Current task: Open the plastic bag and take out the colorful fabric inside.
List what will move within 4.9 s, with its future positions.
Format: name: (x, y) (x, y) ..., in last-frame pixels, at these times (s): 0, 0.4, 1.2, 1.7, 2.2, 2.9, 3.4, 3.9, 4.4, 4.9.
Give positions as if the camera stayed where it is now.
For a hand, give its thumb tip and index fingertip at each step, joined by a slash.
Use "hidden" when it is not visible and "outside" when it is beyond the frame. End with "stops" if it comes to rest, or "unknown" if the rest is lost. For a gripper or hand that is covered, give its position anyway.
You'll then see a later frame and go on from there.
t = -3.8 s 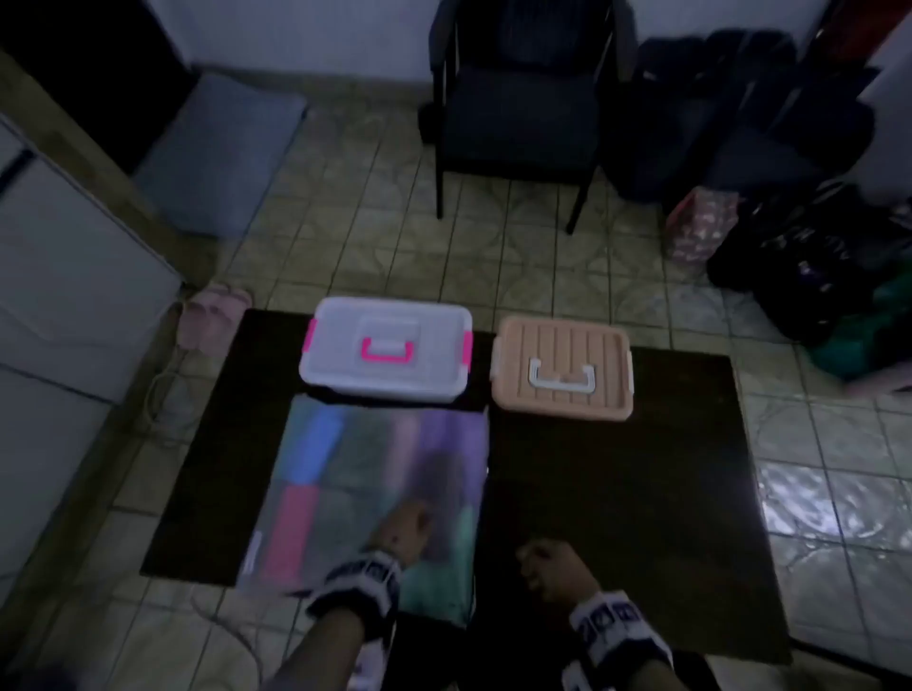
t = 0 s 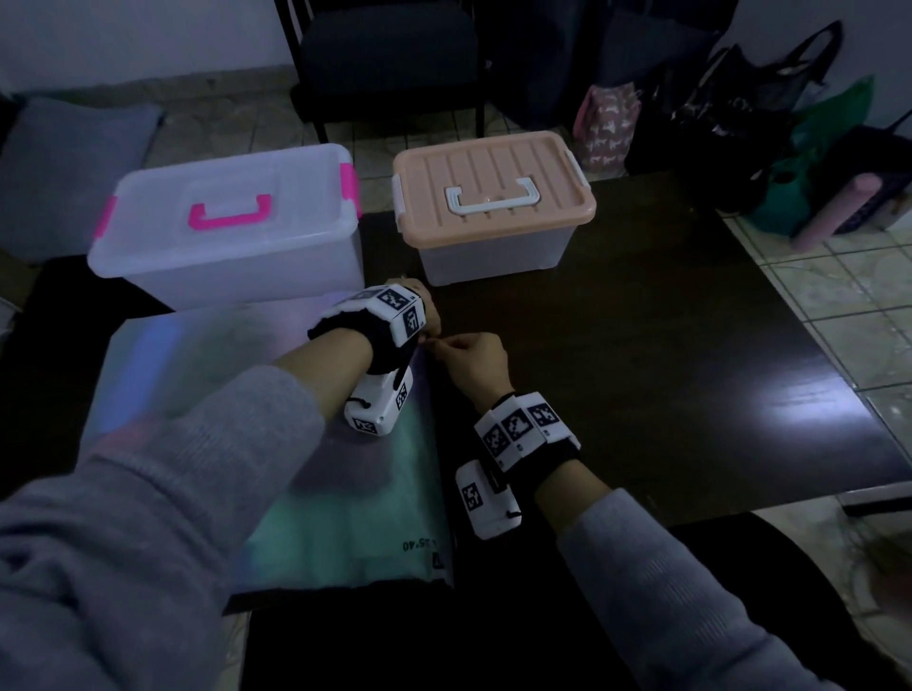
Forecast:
translucent plastic zip bag: (292, 449) (296, 453) (250, 439) (261, 449) (302, 441) (306, 443) (302, 447) (305, 449) (300, 449) (270, 453)
right hand: (428, 339)/(428, 351) (426, 345)/(432, 358) (425, 350)/(428, 360) (426, 341)/(431, 350) (421, 333)/(428, 348) (422, 348)/(426, 362) (413, 351)/(417, 363) (432, 360)/(435, 351) (428, 348)/(428, 358) (428, 350)/(430, 361)

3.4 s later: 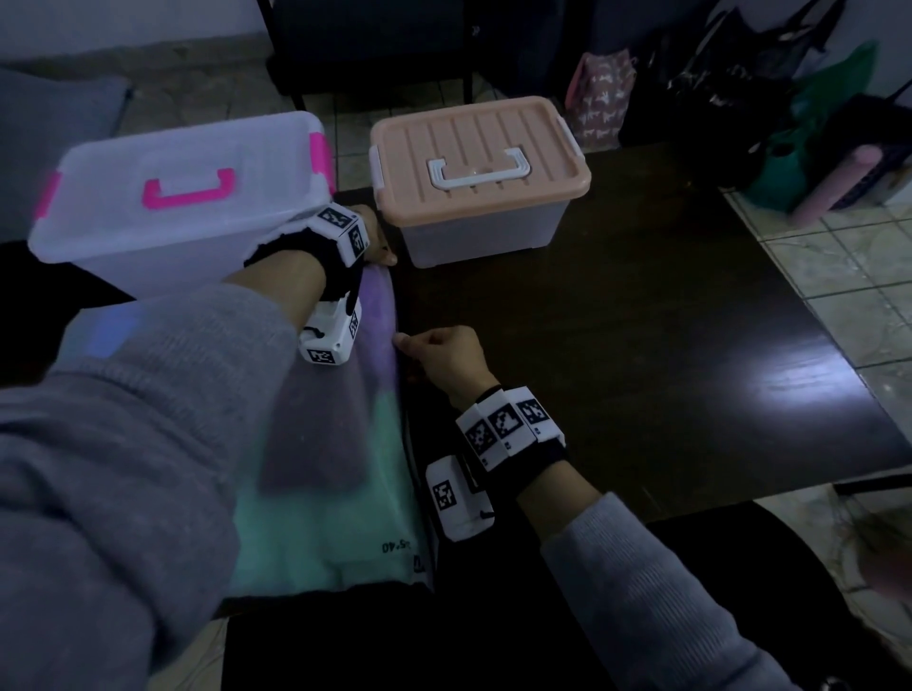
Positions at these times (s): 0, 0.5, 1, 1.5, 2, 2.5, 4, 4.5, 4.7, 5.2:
translucent plastic zip bag: (278, 442) (282, 444) (276, 443) (242, 450) (242, 452) (251, 448) (259, 463) (246, 465) (234, 471) (302, 466)
left hand: (393, 258)/(381, 252) (392, 262)/(377, 265) (389, 265)/(380, 257) (417, 324)/(430, 325) (415, 324)/(419, 331) (406, 325)/(410, 332) unknown
right hand: (393, 339)/(398, 351) (414, 348)/(417, 338) (409, 335)/(410, 345) (410, 337)/(412, 349) (407, 339)/(411, 349) (410, 408)/(415, 414) (417, 407)/(417, 423) (421, 400)/(416, 418) (400, 379)/(402, 390) (525, 376)/(519, 385)

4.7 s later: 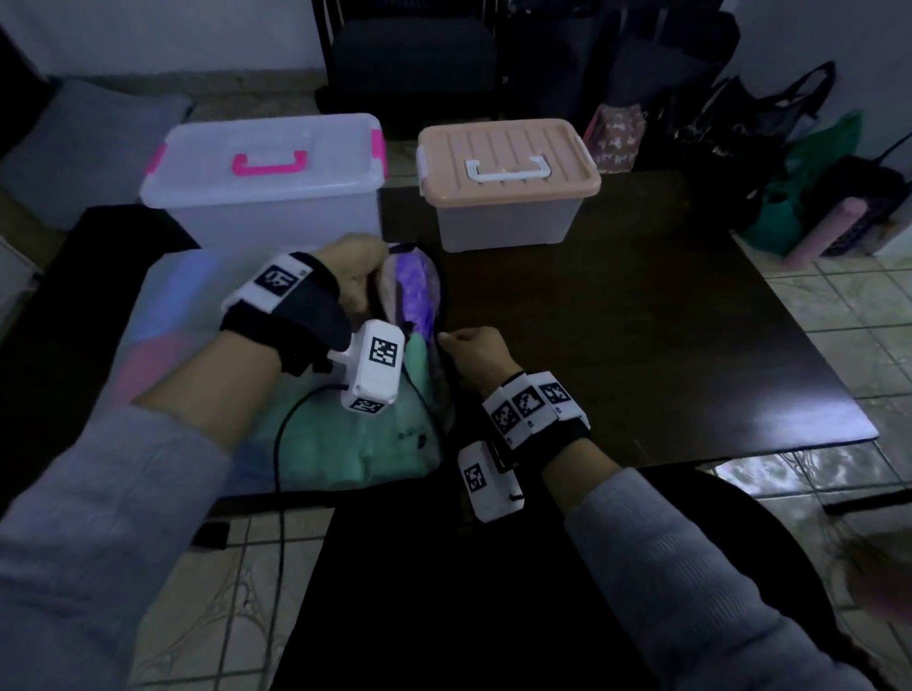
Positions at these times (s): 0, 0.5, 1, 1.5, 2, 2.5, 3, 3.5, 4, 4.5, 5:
translucent plastic zip bag: (285, 388) (343, 388) (394, 367) (381, 375) (393, 366) (400, 358) (391, 362) (389, 366) (388, 364) (395, 361) (395, 363)
dark brown fabric roll: (361, 348) (361, 348) (361, 348) (506, 308) (655, 256) (697, 264) (711, 261) stops
purple fabric roll: (413, 289) (413, 289) (413, 289) (413, 289) (413, 289) (413, 289) (413, 289) (534, 285) (548, 278) (673, 253) (674, 267)
left hand: (394, 264)/(402, 268) (409, 221)/(439, 243) (473, 259)/(494, 284) (446, 252)/(483, 275) (474, 258)/(502, 279) (480, 264)/(500, 284) (479, 261)/(503, 282) (480, 267)/(507, 283) (481, 262)/(506, 276) (508, 256)/(503, 281) (506, 262)/(509, 282)
right hand: (430, 330)/(429, 345) (536, 340)/(531, 342) (578, 301)/(576, 309) (456, 305)/(486, 320) (637, 235)/(646, 264) (684, 260)/(721, 264) (687, 241)/(729, 222) (514, 297)/(533, 304) (526, 280)/(527, 291) (656, 255)/(674, 247) (651, 296)/(700, 262)

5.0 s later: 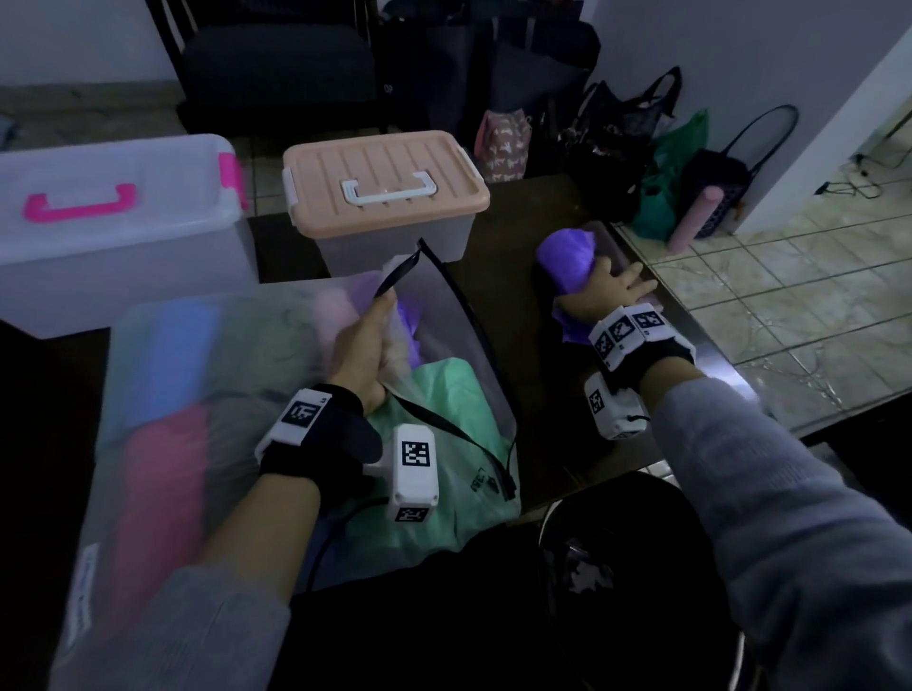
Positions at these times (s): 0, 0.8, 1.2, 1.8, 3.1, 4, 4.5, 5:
translucent plastic zip bag: (285, 427) (277, 430) (275, 434) (267, 433) (285, 431) (279, 428) (275, 434) (271, 440)
purple fabric roll: (406, 331) (395, 327) (393, 329) (375, 327) (515, 287) (533, 334) stops
mint green fabric roll: (463, 413) (463, 413) (463, 413) (463, 413) (463, 413) (465, 407) (458, 379) (665, 272)
left hand: (400, 292)/(408, 313) (332, 282)/(338, 304) (319, 292)/(317, 313) (313, 299)/(326, 321) (316, 302)/(319, 321) (395, 350)/(402, 370) unknown
right hand: (556, 306)/(597, 266) (414, 318)/(409, 323) (387, 294)/(397, 335) (348, 298)/(353, 318) (512, 321)/(556, 274) (448, 396)/(482, 413) (439, 370)/(450, 363) (665, 230)/(671, 235)

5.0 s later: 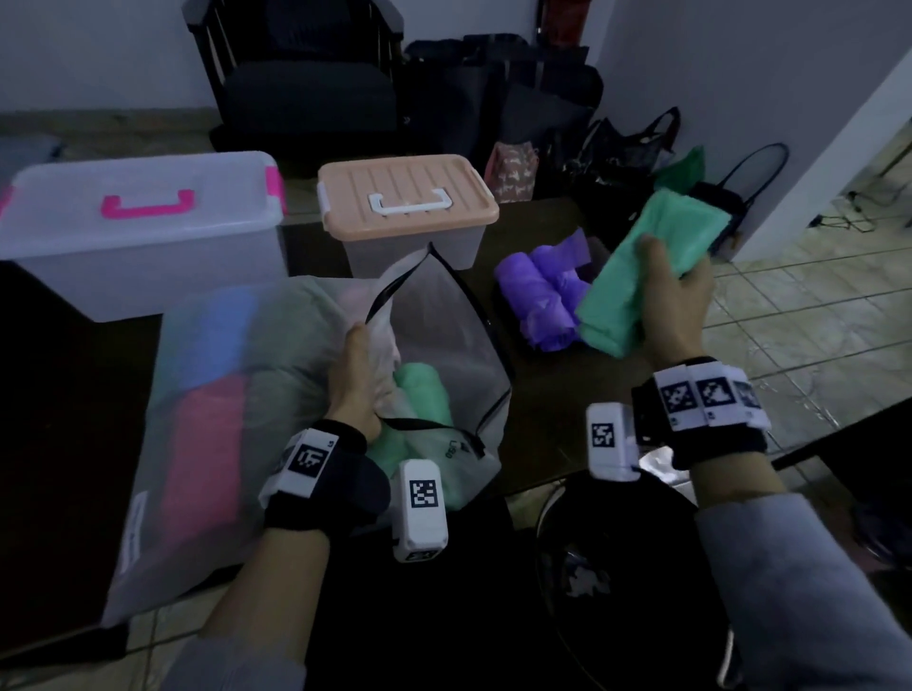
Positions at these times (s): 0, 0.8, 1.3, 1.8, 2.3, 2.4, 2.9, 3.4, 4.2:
mint green fabric roll: (648, 271) (667, 352) (687, 372) stops
mint green fabric roll: (423, 399) (423, 399) (423, 399) (413, 390) (561, 299) (584, 304) (639, 359) (638, 374) (638, 374)
mint green fabric roll: hidden hidden hidden hidden (387, 414) (387, 414) (387, 414) (387, 414) (378, 394)
left hand: (362, 325)/(379, 339) (374, 326)/(386, 349) (371, 333)/(386, 352) (366, 334)/(394, 349) (365, 338)/(388, 356) (365, 339)/(376, 365) (362, 341)/(379, 363) (368, 336)/(382, 363) (300, 326)/(327, 355)
right hand: (648, 236)/(656, 243) (635, 344)/(673, 331) (433, 386)/(430, 382) (384, 407)/(396, 404) (534, 277)/(553, 264) (560, 312)/(595, 284) (590, 371)/(630, 333) (576, 311)/(621, 287) (364, 403)/(388, 410)

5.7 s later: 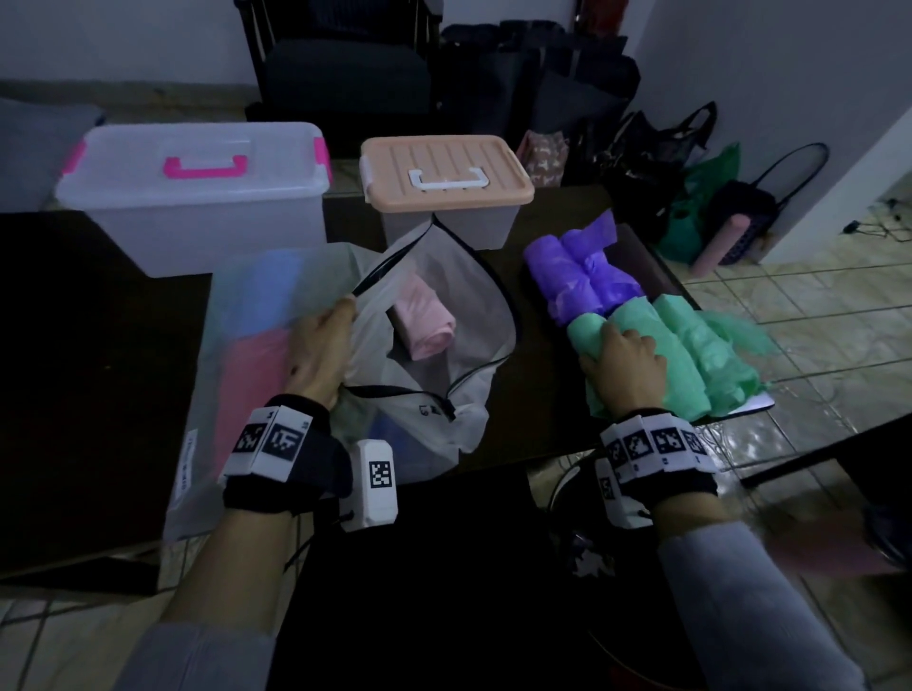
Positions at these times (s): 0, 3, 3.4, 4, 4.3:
translucent plastic zip bag: (335, 370) hidden hidden (322, 355) (334, 354)
right hand: (585, 355)/(609, 331) (564, 324)/(570, 292) (563, 324)/(571, 292) (567, 315)/(582, 297) (578, 284)/(581, 291)

